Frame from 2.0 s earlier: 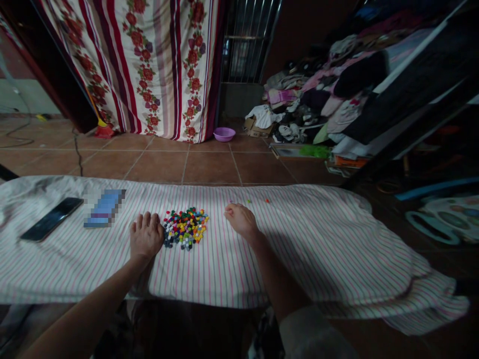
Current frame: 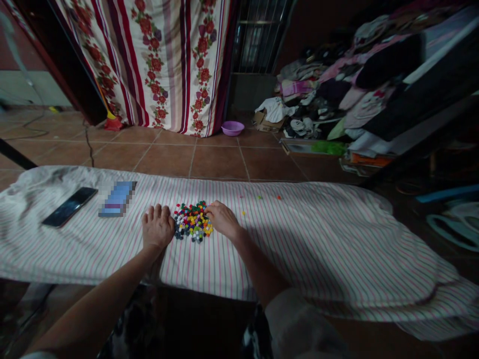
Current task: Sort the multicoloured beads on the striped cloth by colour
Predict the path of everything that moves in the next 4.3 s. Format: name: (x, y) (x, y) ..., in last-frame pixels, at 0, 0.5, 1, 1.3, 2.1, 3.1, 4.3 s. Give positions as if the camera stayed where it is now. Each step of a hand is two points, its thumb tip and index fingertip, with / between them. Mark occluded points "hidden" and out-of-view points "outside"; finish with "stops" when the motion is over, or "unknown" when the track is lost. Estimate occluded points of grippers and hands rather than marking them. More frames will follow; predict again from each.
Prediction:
dark brown bead: hidden hidden hidden hidden hidden (214, 208) (265, 211)
right hand: (209, 213)/(204, 215) (206, 213)/(203, 215) (206, 212)/(203, 214) (214, 213)/(207, 213) (206, 213)/(202, 215) (219, 211)/(214, 209) (265, 214)/(262, 211)

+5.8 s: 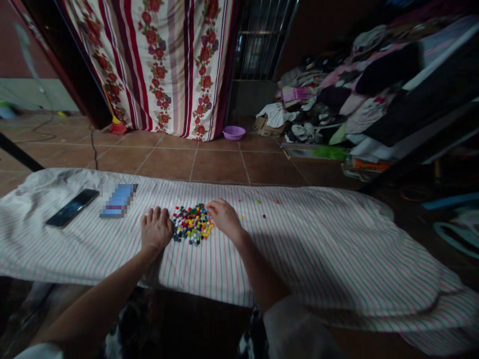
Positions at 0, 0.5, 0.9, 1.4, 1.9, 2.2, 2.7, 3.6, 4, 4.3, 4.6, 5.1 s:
black bead: hidden hidden hidden hidden hidden hidden (219, 206) (286, 217) stops
right hand: (211, 209)/(206, 209) (201, 214)/(194, 214) (202, 216)/(194, 215) (201, 216)/(193, 216) (194, 218)/(187, 218) (192, 219)/(189, 219) (221, 209)/(216, 208) (289, 221)/(282, 218) (289, 221)/(282, 217) (292, 221)/(284, 217) (280, 211)/(276, 206) (225, 218)/(220, 218)

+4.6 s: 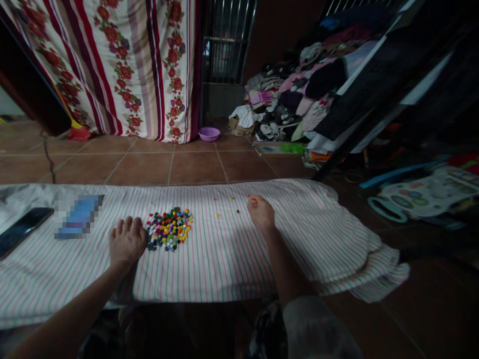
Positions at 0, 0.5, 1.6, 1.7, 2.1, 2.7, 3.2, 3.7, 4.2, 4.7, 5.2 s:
pale pink bead: hidden hidden hidden hidden hidden hidden hidden hidden (213, 205) (269, 201) (268, 194)
right hand: (251, 204)/(248, 200) (201, 218)/(197, 218) (191, 227)/(185, 228) (189, 226)/(183, 229) (189, 227)/(182, 230) (188, 228)/(182, 230) (186, 230)/(182, 232) (187, 230)/(182, 229) (216, 216)/(211, 211) (266, 206)/(262, 203) (266, 199)/(262, 197)

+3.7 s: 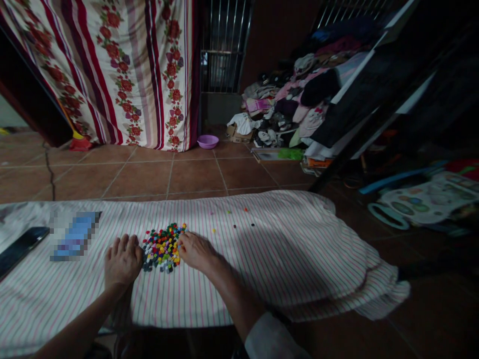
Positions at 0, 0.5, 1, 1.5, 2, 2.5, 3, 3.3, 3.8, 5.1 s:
pale pink bead: hidden (208, 222) (265, 215) (264, 208) (263, 207) (262, 210) (262, 210) hidden hidden hidden
left hand: (136, 248)/(134, 237) (136, 248)/(134, 238) (136, 249)/(134, 239) (135, 251)/(135, 239) (136, 250)/(135, 239) (136, 249)/(135, 238) (134, 254)/(134, 241) (136, 263)/(132, 249) (138, 269)/(132, 253) (136, 270)/(131, 255)
right hand: (183, 248)/(178, 247) (212, 232)/(207, 227) (263, 219)/(259, 216) (263, 212)/(259, 209) (262, 212)/(258, 209) (267, 217)/(263, 212) (252, 237)/(247, 232) (227, 250)/(223, 247) (191, 252)/(185, 251) (171, 249)/(168, 249)

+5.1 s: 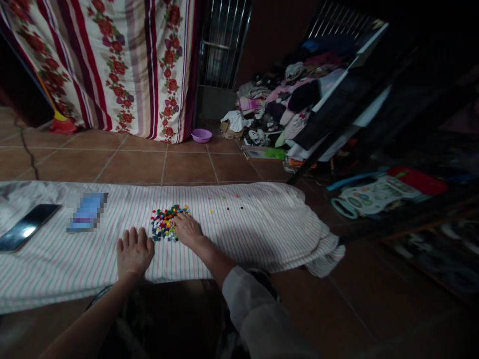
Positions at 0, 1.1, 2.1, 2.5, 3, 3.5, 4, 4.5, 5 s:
right hand: (177, 225)/(173, 225) (248, 212)/(242, 208) (244, 211)/(241, 207) (247, 214)/(243, 208) (206, 221)/(199, 219) (178, 226)/(171, 225) (177, 229)/(170, 230) (167, 232)/(164, 232) (166, 231)/(164, 231)

